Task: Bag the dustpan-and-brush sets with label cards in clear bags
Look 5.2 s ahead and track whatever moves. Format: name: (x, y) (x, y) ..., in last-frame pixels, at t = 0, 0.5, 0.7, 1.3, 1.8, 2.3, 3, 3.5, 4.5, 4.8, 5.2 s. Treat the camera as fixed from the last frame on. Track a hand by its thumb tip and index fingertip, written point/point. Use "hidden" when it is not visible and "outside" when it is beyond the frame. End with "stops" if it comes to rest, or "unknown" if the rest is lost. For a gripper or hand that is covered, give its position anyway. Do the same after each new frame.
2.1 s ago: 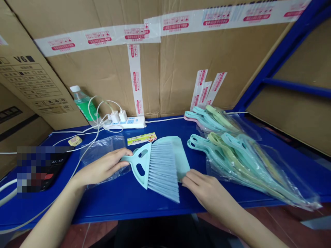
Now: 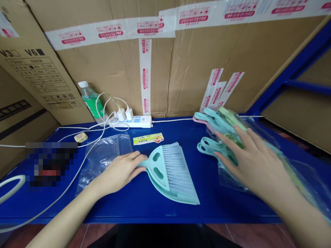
mint hand brush with pale blue bristles: (167, 169) (164, 170) (162, 171) (162, 172) (162, 172) (160, 173) (152, 176) stops
mint plastic dustpan: (173, 176) (169, 179) (168, 181) (170, 179) (169, 179) (167, 180) (160, 183) stops
yellow printed label card: (148, 139) (148, 139) (148, 139) (148, 139) (148, 139) (148, 139) (148, 139) (149, 140) (156, 154) (163, 176) (171, 173)
left hand: (146, 167)/(148, 165) (146, 168)/(147, 166) (144, 166)/(147, 164) (142, 161)/(147, 160) (145, 163)/(148, 166) (145, 165)/(147, 167) (129, 166)/(132, 169) (139, 146)/(142, 142) (134, 145)/(142, 144) (147, 157)/(154, 156) (144, 152)/(149, 149)
right hand: (218, 149)/(213, 133) (162, 179)/(153, 154) (160, 178)/(153, 151) (159, 185)/(149, 161) (159, 184)/(148, 162) (159, 184)/(148, 163) (161, 185)/(151, 159) (162, 179)/(155, 156) (173, 151)/(163, 136) (163, 176)/(149, 154) (166, 179)/(157, 159)

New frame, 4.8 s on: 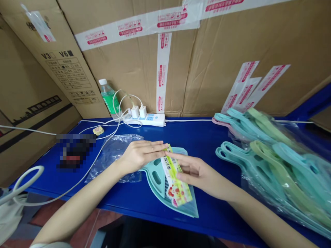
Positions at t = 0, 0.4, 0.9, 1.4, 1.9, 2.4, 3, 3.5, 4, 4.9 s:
mint hand brush with pale blue bristles: (162, 176) (162, 176) (162, 176) (162, 176) (162, 176) (162, 176) (165, 174) (166, 161) (174, 153) (171, 155)
mint plastic dustpan: (168, 185) (168, 185) (168, 185) (168, 185) (168, 185) (168, 185) (170, 181) (171, 166) (178, 158) (176, 159)
yellow printed label card: (175, 176) (183, 175) (183, 178) (182, 178) (183, 179) (181, 178) (181, 177) (183, 162) (189, 156) (187, 157)
clear plastic bag: (115, 156) (115, 156) (115, 156) (115, 156) (115, 156) (115, 156) (115, 156) (115, 156) (122, 159) (138, 157)
left hand: (159, 155)/(166, 155) (156, 149)/(161, 147) (172, 197)/(181, 191) (171, 209)/(180, 202) (169, 210)/(180, 202) (169, 210)/(180, 205) (147, 173)/(149, 167) (148, 163)/(148, 159) (130, 155)/(127, 144) (147, 149)/(150, 136)
right hand: (175, 176)/(161, 152) (178, 180)/(169, 159) (179, 183)/(170, 159) (178, 178)/(169, 159) (177, 194)/(170, 158) (179, 203)/(169, 156) (186, 156)/(184, 137) (180, 155)/(179, 138) (185, 152)/(187, 137) (182, 153)/(185, 139)

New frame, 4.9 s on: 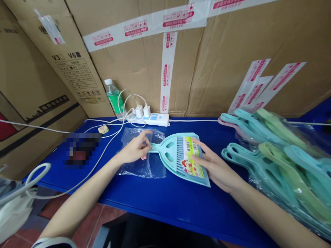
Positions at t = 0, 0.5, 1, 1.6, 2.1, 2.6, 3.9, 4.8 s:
mint hand brush with pale blue bristles: (175, 155) (172, 156) (174, 156) (172, 156) (168, 156) (160, 153) (156, 155) (157, 156)
mint plastic dustpan: (180, 159) (177, 161) (178, 161) (176, 161) (172, 160) (164, 157) (160, 159) (160, 160)
yellow printed label card: (192, 157) (190, 158) (190, 158) (189, 158) (182, 156) (173, 153) (169, 158) (169, 157)
clear plastic bag: (142, 156) (145, 160) (145, 159) (158, 158) (163, 158) (166, 159) (169, 165) (169, 164)
left hand: (151, 148)/(154, 135) (160, 152)/(161, 138) (129, 142)/(129, 147) (147, 148)/(143, 150) (142, 146)/(141, 147) (133, 142)/(136, 145) (139, 156)/(145, 150) (139, 155)/(147, 149)
right hand: (187, 153)/(189, 139) (186, 154)/(187, 138) (185, 154)/(187, 139) (185, 154)/(186, 138) (187, 150)/(192, 137) (190, 153)/(194, 138) (182, 157)/(176, 146) (178, 158)/(174, 145)

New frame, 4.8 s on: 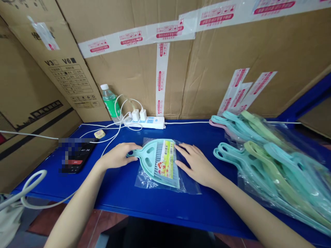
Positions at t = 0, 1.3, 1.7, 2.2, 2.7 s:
left hand: (137, 158)/(145, 152) (142, 151)/(151, 148) (141, 149)/(148, 141) (141, 150)/(150, 145) (135, 149)/(146, 142)

